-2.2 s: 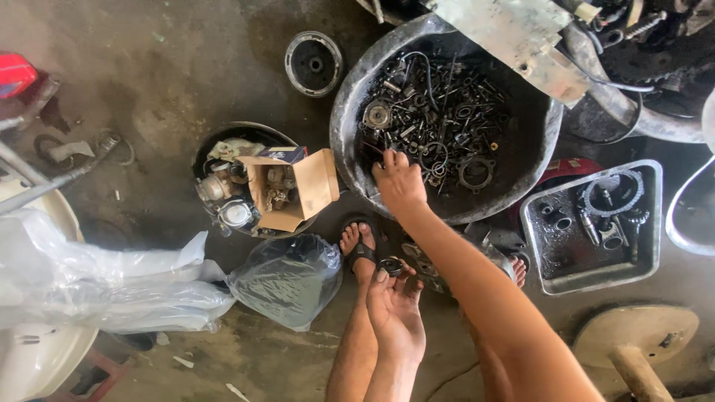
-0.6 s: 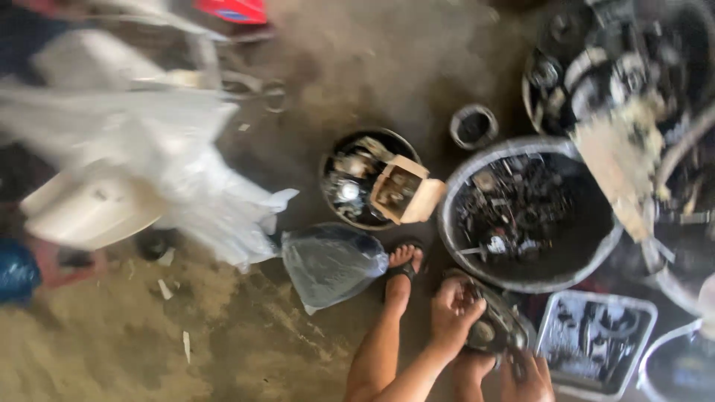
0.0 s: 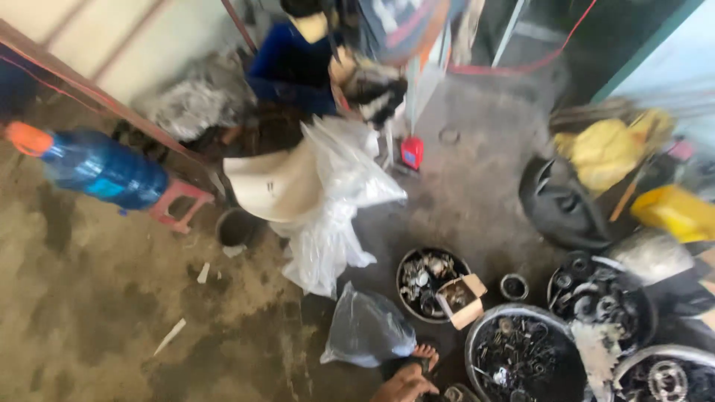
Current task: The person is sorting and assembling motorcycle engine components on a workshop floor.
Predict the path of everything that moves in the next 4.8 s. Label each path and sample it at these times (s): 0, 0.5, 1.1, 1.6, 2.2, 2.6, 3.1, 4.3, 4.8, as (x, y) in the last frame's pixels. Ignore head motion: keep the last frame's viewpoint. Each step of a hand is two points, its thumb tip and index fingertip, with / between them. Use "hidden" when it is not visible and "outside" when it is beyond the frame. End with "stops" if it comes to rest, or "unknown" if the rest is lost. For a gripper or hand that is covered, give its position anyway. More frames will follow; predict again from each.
small round black roller with metal center: hidden hidden hidden (73, 294) (94, 220) (185, 147) (222, 156) (233, 144) (219, 149)
left hand: (432, 392)/(433, 387) outside (167, 370)/(185, 361) (58, 292)/(76, 291) (104, 224)/(120, 225) (176, 150)/(184, 143) (219, 160)/(223, 155) (229, 149)/(233, 145) unknown

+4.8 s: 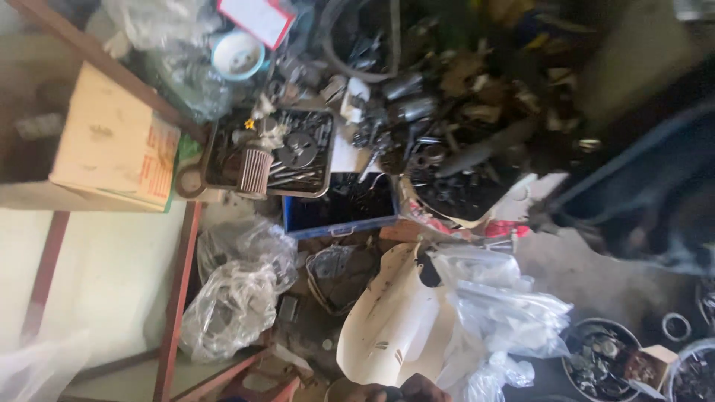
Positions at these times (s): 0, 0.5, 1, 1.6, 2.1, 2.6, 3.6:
small round black roller with metal center: (393, 394) outside outside hidden hidden hidden outside
right hand: (407, 385)/(410, 380) outside outside unknown

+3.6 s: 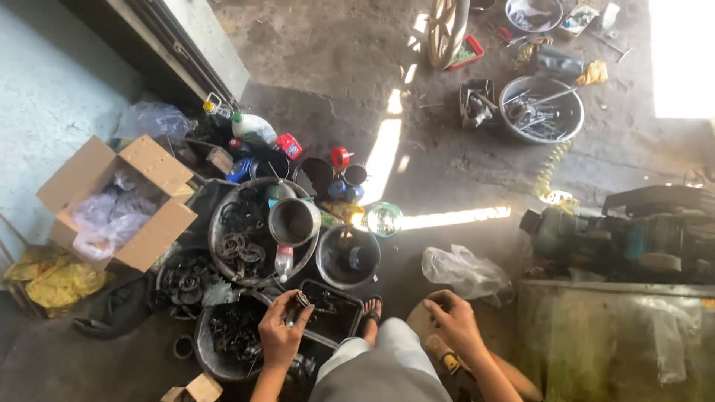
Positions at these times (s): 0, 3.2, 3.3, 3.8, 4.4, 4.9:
small round black roller with metal center: (303, 299) outside outside outside outside outside
left hand: (310, 306)/(298, 290) outside outside outside outside outside
right hand: (426, 303)/(428, 302) (645, 30)/(638, 41) (649, 21)/(642, 31) outside (573, 6)/(561, 16) outside/(542, 11)

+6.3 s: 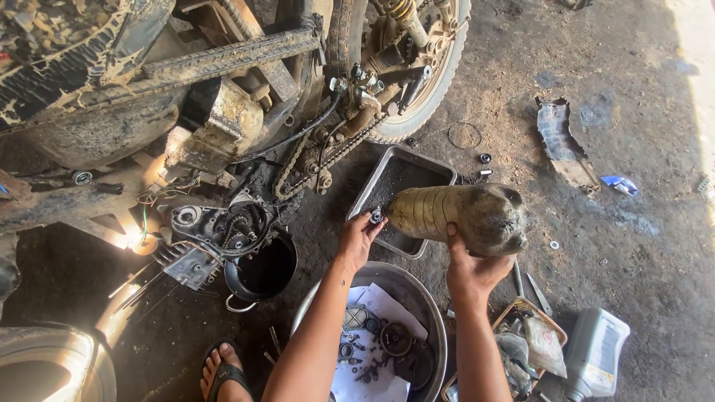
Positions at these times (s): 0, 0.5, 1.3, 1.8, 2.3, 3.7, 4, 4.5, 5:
small round black roller with metal center: (377, 216) (373, 210) (372, 210) (370, 210) (367, 212) (369, 207) (364, 213) (367, 219) (362, 225)
dirty clear plastic bottle: (456, 217) (452, 216) (446, 218) (444, 219) (441, 219) (472, 220) (456, 240) (474, 262) (475, 268)
left hand: (367, 214)/(376, 213) (376, 215)/(375, 206) (362, 209)/(368, 206) (363, 209)/(365, 208) (376, 221)/(368, 203) (371, 212)/(366, 207) (370, 214)/(366, 214) (369, 220)/(364, 225) (364, 226)/(362, 231)
right hand: (451, 229)/(483, 218) (447, 231)/(483, 218) (434, 233)/(477, 219) (432, 235)/(475, 221) (433, 235)/(473, 221) (483, 222)/(516, 220) (500, 251)/(470, 248) (480, 266)/(459, 255) (457, 347)/(456, 354)

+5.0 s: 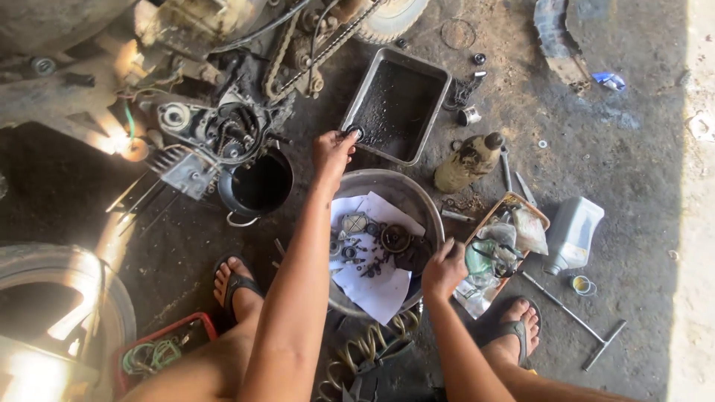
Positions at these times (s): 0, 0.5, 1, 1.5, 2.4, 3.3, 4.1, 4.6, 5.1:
small round black roller with metal center: (354, 133) (358, 131) (358, 138) (359, 138) (393, 132) (406, 128) (408, 111) (419, 113) (439, 122)
red air blow gun with coiled yellow hose: hidden (393, 322) hidden hidden (421, 274) (414, 163) (410, 159) (416, 169) (422, 177)
left hand: (356, 133)/(355, 140) (360, 130)/(358, 136) (361, 138)/(358, 144) (361, 138)/(359, 142) (391, 132)/(392, 137) (407, 126)/(408, 128) (405, 113)/(406, 110) (420, 115)/(422, 114) (437, 128)/(438, 120)
right hand: (449, 240)/(448, 248) (414, 304)/(417, 301) (408, 298)/(421, 281) (402, 304)/(403, 293) (439, 288)/(453, 272) (461, 188)/(463, 192) (462, 179)/(458, 153) (464, 193)/(462, 181) (449, 202)/(452, 192)

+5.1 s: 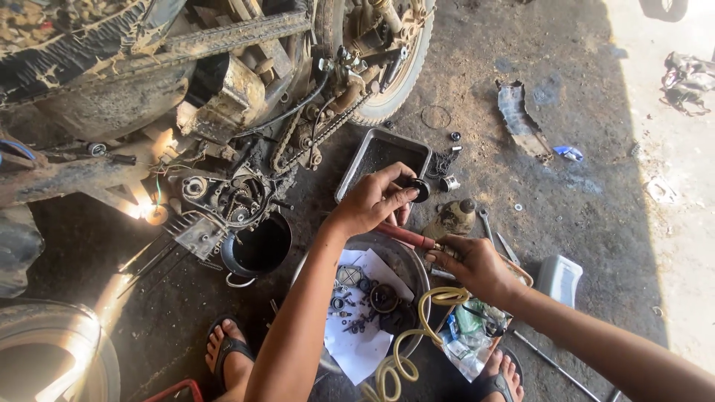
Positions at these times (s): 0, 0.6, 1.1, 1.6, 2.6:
small round black roller with metal center: (417, 190) (411, 195) (418, 173) (372, 180) (367, 194)
left hand: (415, 195)/(416, 188) (411, 198)/(412, 194) (421, 173)/(419, 169) (372, 174)/(374, 170) (362, 187)/(371, 182)
right hand: (431, 258)/(434, 249) (432, 253)/(431, 241) (428, 272)/(434, 268) (425, 257)/(427, 238) (423, 266)/(427, 253)

